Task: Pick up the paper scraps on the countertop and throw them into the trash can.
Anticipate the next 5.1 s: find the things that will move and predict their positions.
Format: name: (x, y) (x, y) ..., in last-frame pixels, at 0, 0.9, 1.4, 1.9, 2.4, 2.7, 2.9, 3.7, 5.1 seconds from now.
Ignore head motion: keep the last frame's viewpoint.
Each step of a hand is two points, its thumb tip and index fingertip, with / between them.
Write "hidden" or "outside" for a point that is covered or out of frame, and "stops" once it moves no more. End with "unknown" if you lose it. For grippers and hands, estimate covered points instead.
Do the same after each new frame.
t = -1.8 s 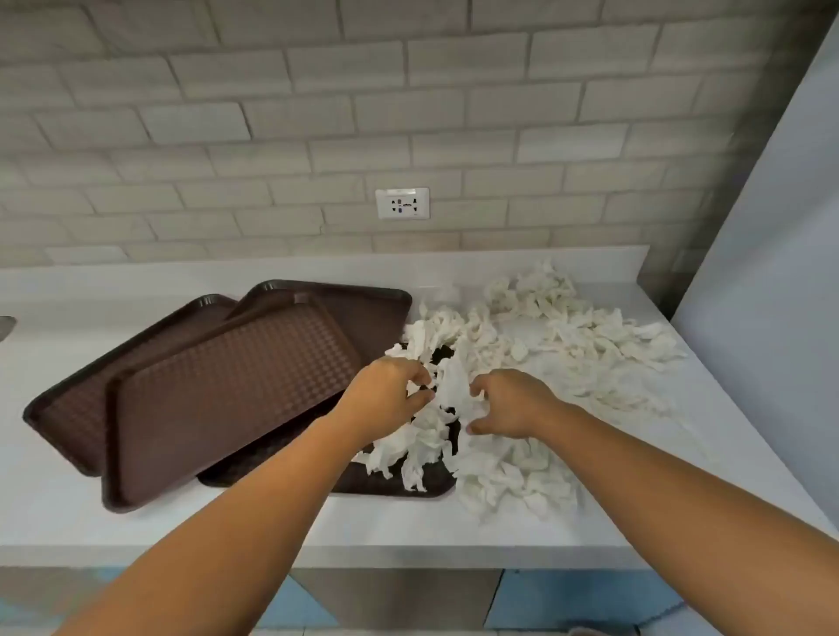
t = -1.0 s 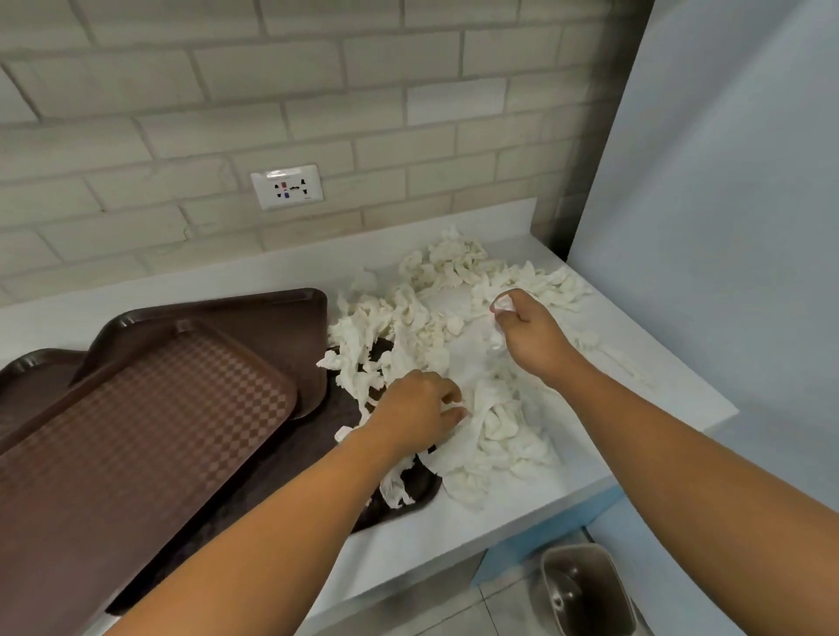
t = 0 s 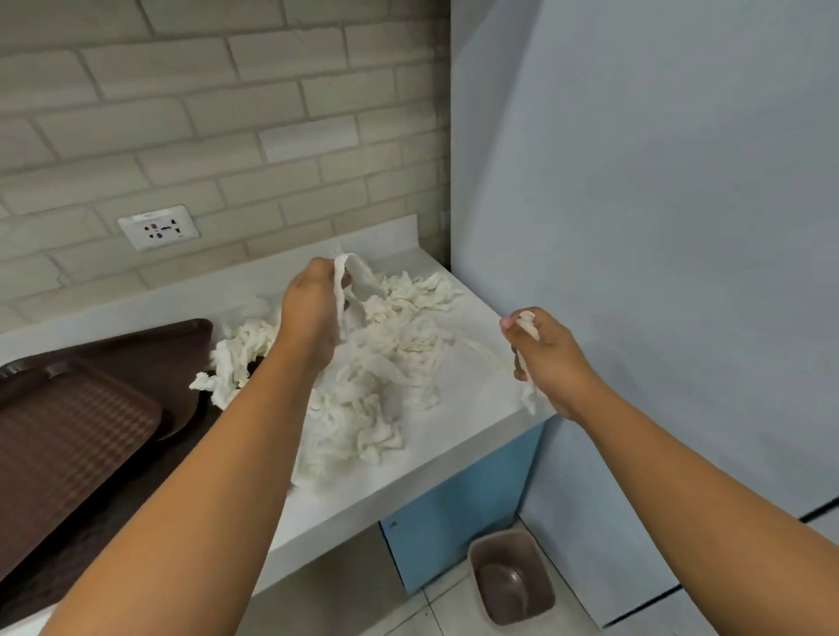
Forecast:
crumpled white paper scrap: (527, 354) (578, 526) (559, 575) (525, 551) (529, 551) (529, 551) hidden hidden hidden
crumpled white paper scrap: (349, 288) (545, 516) (521, 557) (519, 560) (519, 560) (519, 560) hidden hidden hidden
thin white paper strip: (482, 351) (482, 351) (482, 351) (482, 351) (482, 351) (482, 351) (482, 351) (482, 351) (468, 364)
left hand: (332, 269)/(354, 274) (528, 541)/(534, 531) (507, 573)/(509, 564) (476, 574)/(465, 564) (501, 579)/(497, 577) (512, 554)/(503, 550) (531, 520)/(527, 515) (410, 375)/(416, 361) (362, 262)/(367, 260)
right hand: (505, 317)/(507, 329) (579, 534)/(573, 514) (558, 586)/(556, 574) (521, 562)/(527, 556) (549, 583)/(544, 569) (555, 569)/(554, 555) (561, 543)/(553, 528) (457, 385)/(453, 365) (458, 355)/(449, 353)

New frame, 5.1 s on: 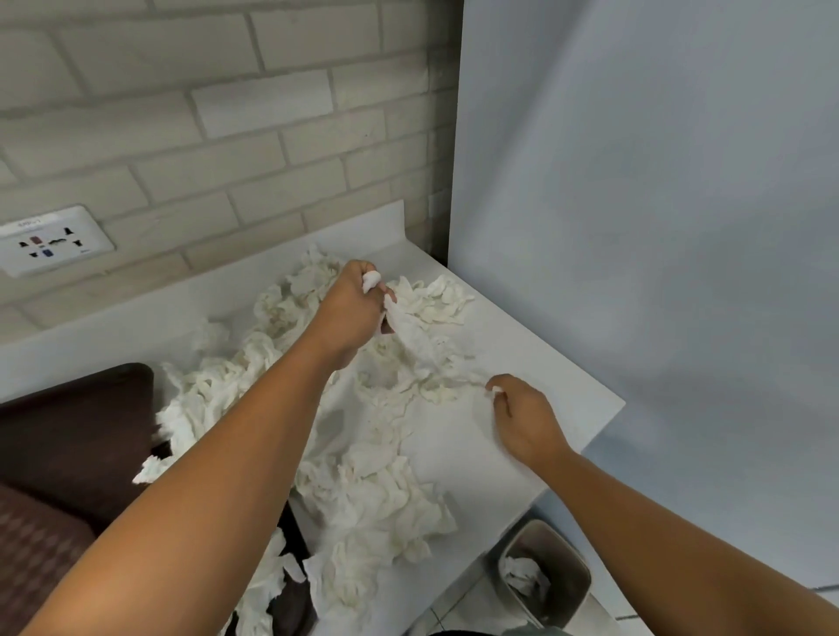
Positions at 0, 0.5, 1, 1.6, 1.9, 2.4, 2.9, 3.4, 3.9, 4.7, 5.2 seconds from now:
long white paper scrap: (406, 328) (485, 408) (528, 411) (619, 562) (567, 611) (550, 598) (553, 585) hidden hidden hidden hidden
thin white paper strip: (496, 389) (582, 412) (663, 470) (650, 565) (622, 590) (588, 619) (573, 592) hidden hidden hidden hidden
left hand: (373, 287)/(381, 284) (489, 370)/(514, 365) (521, 417)/(523, 412) (631, 513)/(619, 547) (575, 546)/(570, 573) (547, 571)/(553, 581) (543, 579)/(536, 560) (537, 588)/(538, 573) (609, 556)/(609, 529) (385, 527)/(384, 493) (234, 492)/(232, 473)
right hand: (501, 393)/(486, 389) (573, 391)/(602, 431) (668, 453)/(710, 500) (666, 560)/(659, 572) (636, 596)/(630, 608) (605, 618)/(586, 603) (582, 593)/(572, 577) (585, 595)/(578, 576) (652, 570)/(640, 546) (460, 505)/(444, 478) (358, 453)/(351, 456)

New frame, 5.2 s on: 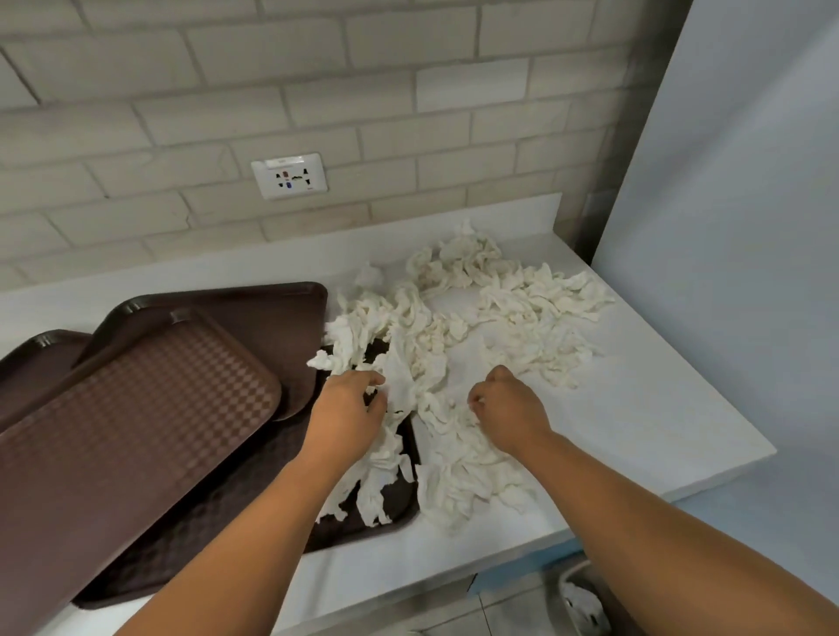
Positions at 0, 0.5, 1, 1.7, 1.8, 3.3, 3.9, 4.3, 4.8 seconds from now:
white paper scrap: hidden (398, 363) (399, 303) (420, 299) (428, 324) hidden (620, 623) hidden hidden
small white paper scrap: (472, 404) (489, 353) (500, 346) (538, 355) (546, 370) hidden outside outside hidden
left hand: (382, 392)/(382, 379) (399, 371)/(389, 348) (378, 279)/(382, 299) (430, 279)/(432, 309) (434, 277)/(426, 321) (699, 598)/(691, 634) (615, 627)/(633, 629) (602, 624)/(614, 607) (603, 605)/(607, 587)
right hand: (478, 403)/(470, 403) (511, 308)/(502, 315) (500, 331)/(509, 342) (511, 371)/(538, 350) (532, 394)/(545, 366) (782, 627)/outside outside outside (645, 632)/(639, 620)

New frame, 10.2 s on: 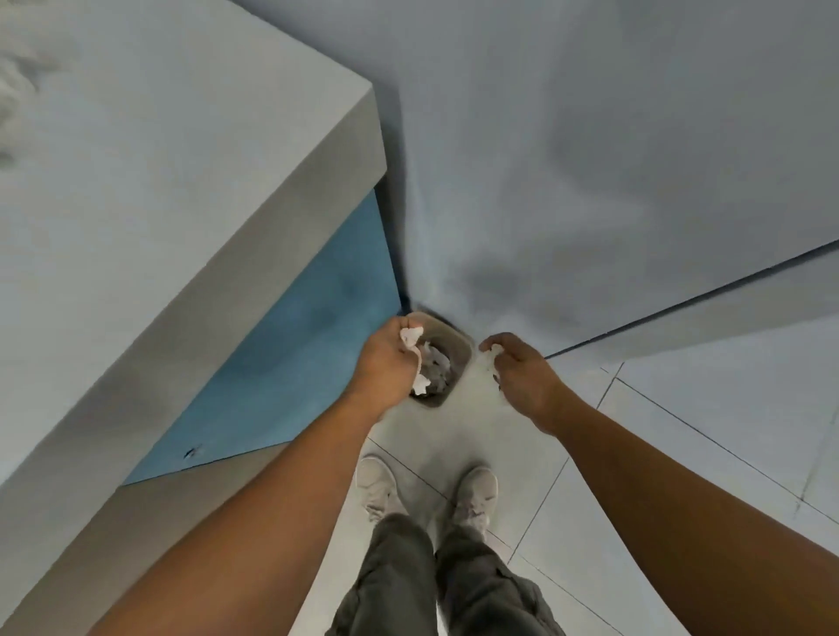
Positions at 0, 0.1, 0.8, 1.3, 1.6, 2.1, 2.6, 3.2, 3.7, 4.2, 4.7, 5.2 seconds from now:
twisted white paper scrap: (496, 361) (484, 369) (469, 375) (430, 351) (427, 355) hidden hidden hidden hidden hidden hidden hidden
white paper wad: hidden hidden hidden hidden hidden hidden hidden hidden outside outside outside (213, 278)
left hand: (412, 353)/(426, 334) (413, 352)/(421, 337) (430, 362)/(416, 348) (405, 373)/(400, 357) (408, 373)/(404, 357) (434, 343)/(429, 311) (246, 255)/(214, 173) outside outside outside outside unknown
right hand: (502, 355)/(481, 353) (494, 361)/(472, 353) (475, 372)/(470, 360) (435, 351)/(432, 337) (443, 370)/(440, 357) (469, 345)/(463, 322) (379, 264)/(356, 196) outside outside outside outside (170, 146)/(105, 177)

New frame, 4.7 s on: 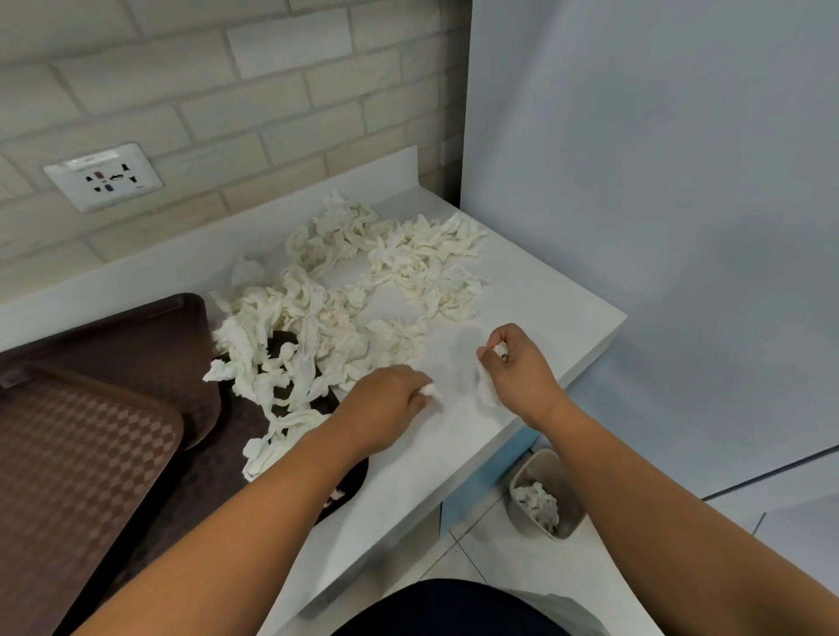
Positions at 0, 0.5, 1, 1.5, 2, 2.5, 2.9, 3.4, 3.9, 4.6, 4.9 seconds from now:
white paper wad: (490, 376) (649, 380) (707, 441) (633, 487) (593, 513) (584, 499) (558, 484) hidden hidden hidden hidden
small white paper wad: (427, 391) (567, 326) (552, 420) (545, 467) (541, 495) (551, 488) hidden hidden hidden hidden hidden
left hand: (429, 392)/(430, 388) (581, 316)/(585, 340) (638, 393)/(645, 422) (572, 462)/(565, 487) (539, 498)/(547, 494) (538, 499)/(536, 481) (538, 499)/(540, 486) (598, 464)/(590, 451) (646, 372)/(625, 357) (349, 414)/(341, 387) (302, 465)/(284, 434)
right hand: (483, 345)/(489, 347) (654, 348)/(638, 351) (686, 410)/(685, 427) (618, 454)/(625, 469) (599, 511)/(585, 506) (582, 500)/(573, 491) (559, 499)/(560, 483) (620, 478)/(616, 456) (659, 406)/(653, 387) (398, 427)/(384, 407) (302, 443)/(299, 412)

